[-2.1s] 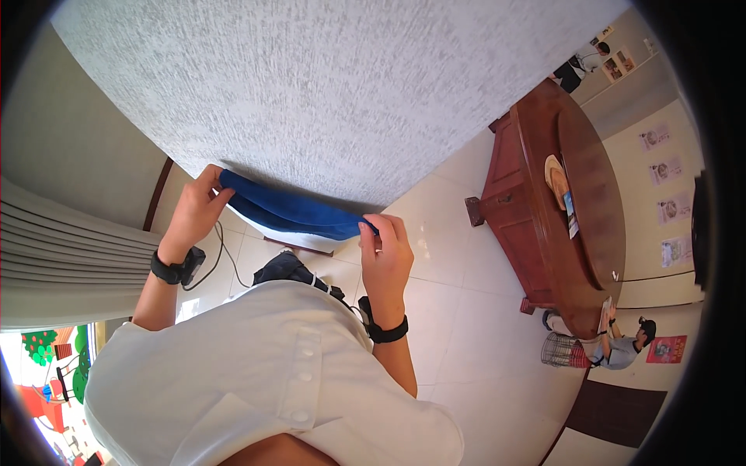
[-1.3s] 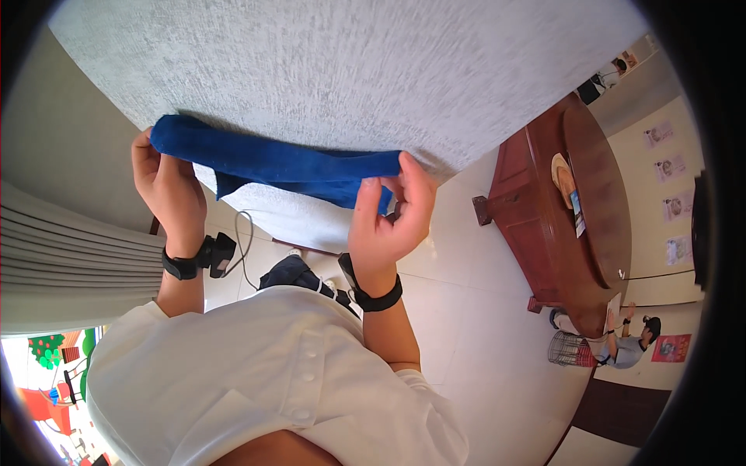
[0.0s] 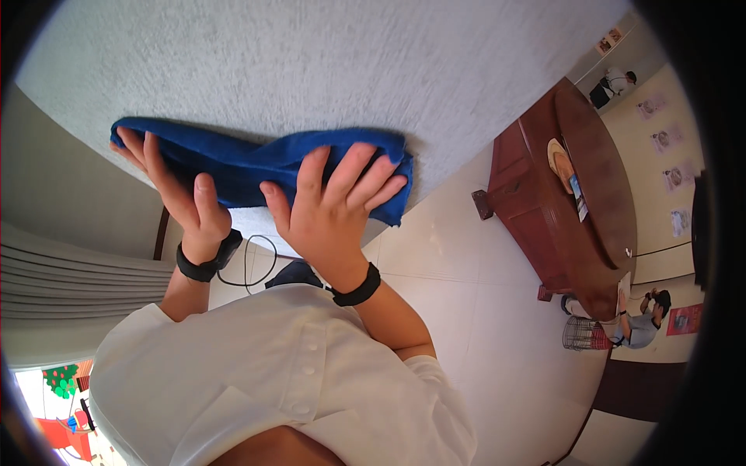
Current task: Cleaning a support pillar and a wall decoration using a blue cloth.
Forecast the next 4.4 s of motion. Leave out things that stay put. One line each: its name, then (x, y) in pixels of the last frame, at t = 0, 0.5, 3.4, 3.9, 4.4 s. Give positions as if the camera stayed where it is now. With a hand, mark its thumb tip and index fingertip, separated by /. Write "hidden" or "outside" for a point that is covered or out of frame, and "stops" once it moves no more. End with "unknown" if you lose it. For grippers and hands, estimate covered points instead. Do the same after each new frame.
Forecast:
blue cloth: (259, 167) (243, 202) (294, 230) (251, 211) (185, 203)
left hand: (216, 174)/(150, 128) (205, 200)/(118, 164) unknown
right hand: (266, 188)/(311, 148) (248, 206)/(275, 192) (251, 234)/(269, 208) (227, 205)/(276, 187) (177, 203)/(211, 189)

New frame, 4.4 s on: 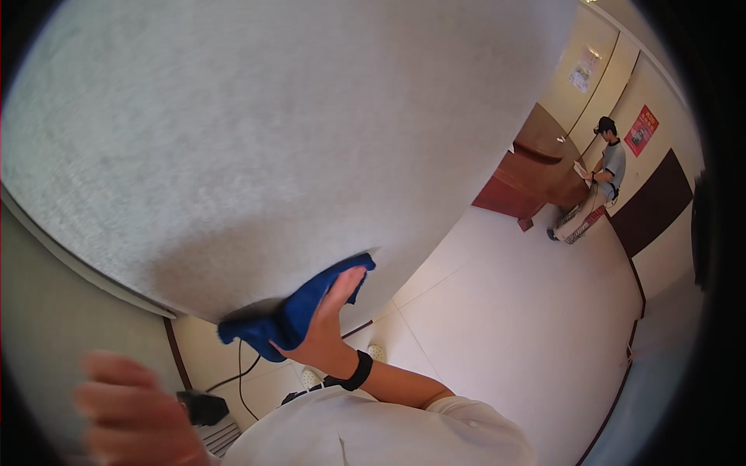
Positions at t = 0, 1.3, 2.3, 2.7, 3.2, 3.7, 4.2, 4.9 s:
blue cloth: (294, 315) (426, 380) (348, 409) (333, 366) (411, 324) (432, 343) (437, 460) (473, 451)
right hand: (268, 330)/(337, 271) (428, 366)/(489, 321) (332, 401)/(375, 364) (327, 360)/(360, 329) (400, 307)/(453, 265) (442, 326)/(476, 268) (364, 445)/(556, 328) outside/(587, 367)

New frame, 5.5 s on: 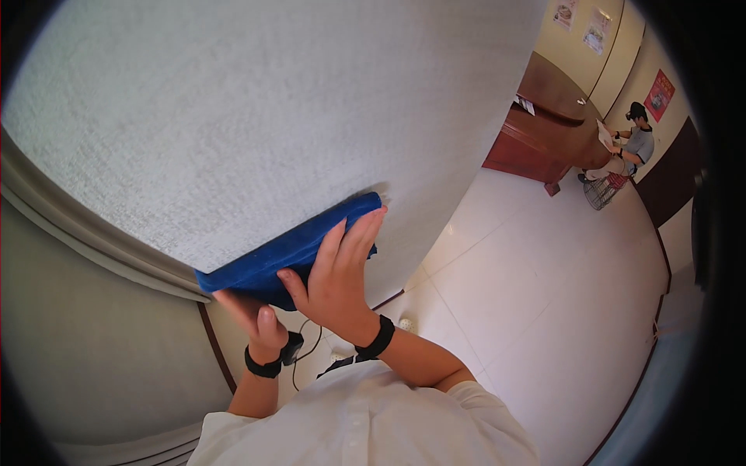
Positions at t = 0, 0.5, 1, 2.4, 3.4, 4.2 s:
blue cloth: (294, 254) (350, 240) (389, 220) (325, 253) (390, 216) (281, 104)
left hand: (266, 309)/(212, 263) (354, 287)/(315, 267) (397, 252)/(375, 229) (332, 287)/(312, 263) (389, 238)/(377, 226) (256, 147)/(186, 108)
right hand: (280, 269)/(332, 218) (360, 232)/(407, 188) (416, 210)/(456, 176) (346, 237)/(397, 198) (417, 197)/(437, 168) (313, 104)/outside

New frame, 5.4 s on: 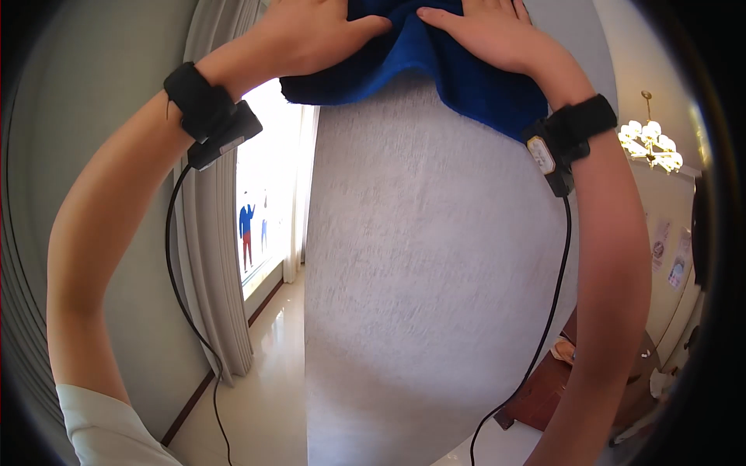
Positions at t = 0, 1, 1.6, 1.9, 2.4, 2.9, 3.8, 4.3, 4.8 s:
blue cloth: (410, 49) (381, 31) (426, 75) (426, 138) (439, 45) (471, 28) (500, 28) (445, 9) (412, 8)
left hand: (378, 23)/outside (364, 1)/outside (421, 44)/outside (413, 91)/(358, 25) (428, 14)/outside (466, 0)/outside outside outside outside
right hand: (425, 10)/outside (407, 10)/outside (446, 41)/(504, 18) (447, 93)/(513, 55) (450, 16)/outside outside outside outside outside

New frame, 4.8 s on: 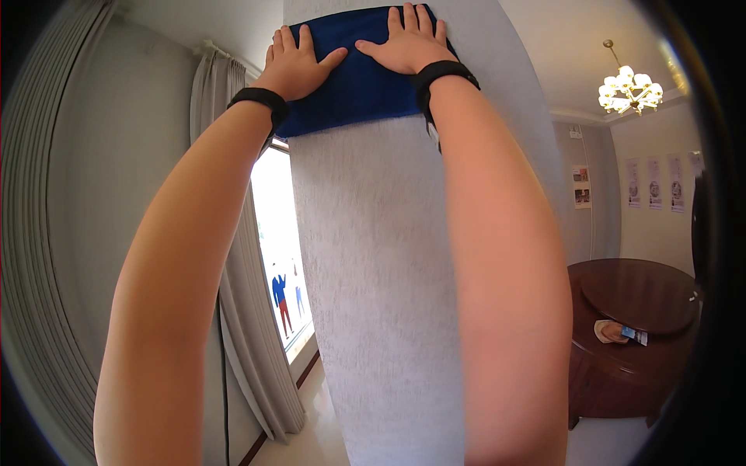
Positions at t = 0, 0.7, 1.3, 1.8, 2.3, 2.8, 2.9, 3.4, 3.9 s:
blue cloth: (356, 72) (371, 92) (384, 130) (397, 213) (410, 326) (479, 349) (480, 349) (488, 163) (432, 48)
left hand: (343, 54)/(301, 24) (356, 73)/(309, 39) unknown
right hand: (360, 41)/(394, 4) (375, 66)/(407, 25) (385, 107)/(422, 58) (408, 203)/(442, 145) (423, 314)/(458, 262) (492, 339)/(535, 304) (490, 339)/(533, 304) (491, 134)/(519, 91) (437, 25)/outside

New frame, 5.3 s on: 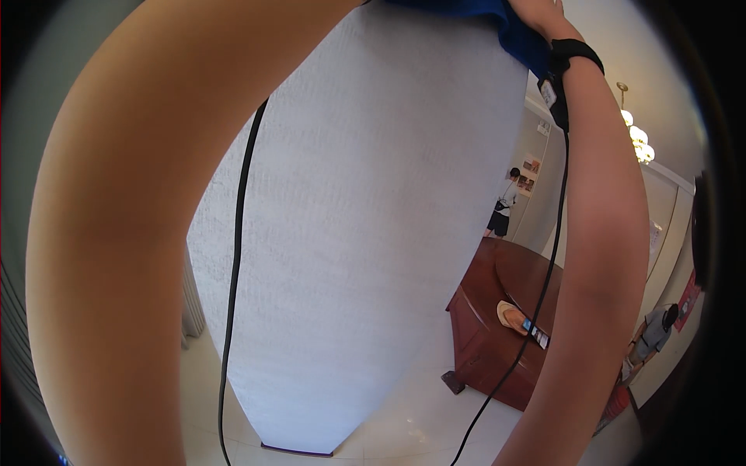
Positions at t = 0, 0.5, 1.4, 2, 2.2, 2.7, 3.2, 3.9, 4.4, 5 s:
blue cloth: (472, 7) (465, 12) outside (520, 57) (540, 79) (445, 31) (401, 54) (545, 85) (515, 96) (508, 260)
left hand: outside outside outside (527, 38)/outside (546, 61)/outside (455, 1)/outside (382, 24)/outside (564, 67)/outside (531, 81)/outside (503, 183)/outside
right hand: outside outside outside (545, 44)/(577, 29) (558, 63)/(584, 42) (472, 3)/outside (428, 28)/outside (572, 70)/(587, 56) (525, 61)/(562, 27) (563, 188)/(635, 96)

